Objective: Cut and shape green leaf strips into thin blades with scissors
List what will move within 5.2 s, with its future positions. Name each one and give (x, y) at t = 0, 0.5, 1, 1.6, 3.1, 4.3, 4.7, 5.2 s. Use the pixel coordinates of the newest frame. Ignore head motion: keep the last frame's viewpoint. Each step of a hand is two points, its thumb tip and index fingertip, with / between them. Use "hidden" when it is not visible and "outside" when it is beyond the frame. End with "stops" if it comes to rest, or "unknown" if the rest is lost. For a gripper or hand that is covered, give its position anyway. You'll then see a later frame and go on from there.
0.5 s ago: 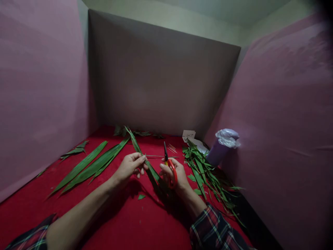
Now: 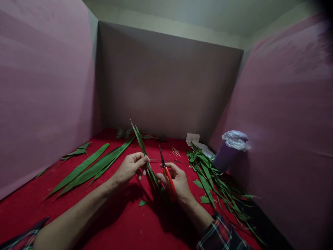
split green leaf with long stem: (150, 172) (150, 179) (150, 185) (152, 188) (154, 190) (157, 188) stops
left hand: (151, 158)/(147, 164) (151, 159)/(150, 164) (150, 159)/(145, 167) (155, 164)/(151, 171) (157, 168)/(153, 172) (157, 169)/(153, 176) stops
right hand: (158, 175)/(161, 167) (155, 178)/(158, 170) (155, 180)/(157, 171) (154, 181)/(159, 170) (155, 180)/(160, 169) (159, 174)/(163, 167) stops

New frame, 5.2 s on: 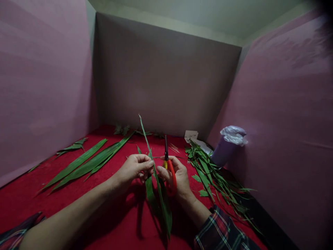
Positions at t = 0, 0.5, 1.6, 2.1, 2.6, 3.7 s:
red and yellow scissors: (168, 165) (171, 163) (170, 177) (162, 183) (172, 172) (172, 170)
split green leaf with long stem: (156, 179) (154, 179) (151, 171) (150, 166) (151, 167) (156, 167)
left hand: (156, 161)/(152, 169) (156, 162)/(151, 167) (148, 149)/(144, 155) (147, 149)/(143, 154) (146, 149)/(143, 154) (151, 155)/(147, 157)
right hand: (158, 167)/(162, 160) (161, 163)/(165, 158) (161, 180)/(163, 172) (155, 190)/(161, 179) (164, 171)/(168, 167) (166, 171)/(170, 164)

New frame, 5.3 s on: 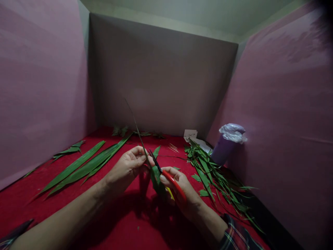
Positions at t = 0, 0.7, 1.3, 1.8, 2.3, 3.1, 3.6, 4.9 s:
red and yellow scissors: (166, 176) (165, 178) (168, 174) (167, 178) (157, 188) (159, 183) (160, 183) (161, 193)
split green leaf with long stem: (155, 174) (153, 178) (159, 176) (158, 167) (147, 156) (142, 149) (143, 149) (137, 149)
left hand: (150, 156)/(147, 157) (153, 161)/(151, 157) (159, 172)/(157, 171) (160, 169)/(160, 173) (148, 152)/(147, 157) (143, 148)/(143, 154) (142, 149)/(143, 152) (124, 145)/(131, 142)
right hand: (160, 177)/(160, 173) (157, 185)/(161, 171) (161, 178)/(167, 166) (160, 179)/(166, 167) (149, 195)/(154, 182) (154, 184)/(157, 179) (154, 185)/(157, 179) (156, 206)/(155, 189)

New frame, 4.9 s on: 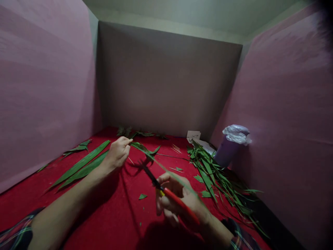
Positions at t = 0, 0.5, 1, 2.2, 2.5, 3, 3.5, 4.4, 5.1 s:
red and yellow scissors: (163, 190) (209, 153) (164, 179) (158, 184) stops
split green leaf with long stem: (140, 148) (136, 150) (149, 155) (150, 158) (150, 157) (147, 156) stops
left hand: (128, 144)/(135, 141) (129, 143)/(131, 142) (147, 157)/(144, 147) (148, 157)/(142, 147) (148, 157)/(141, 148) (145, 153)/(137, 146) stops
right hand: (158, 201)/(157, 186) (211, 149)/(201, 145) (159, 183)/(161, 177) (152, 187)/(155, 183) (153, 187)/(155, 182) (152, 189)/(155, 184) stops

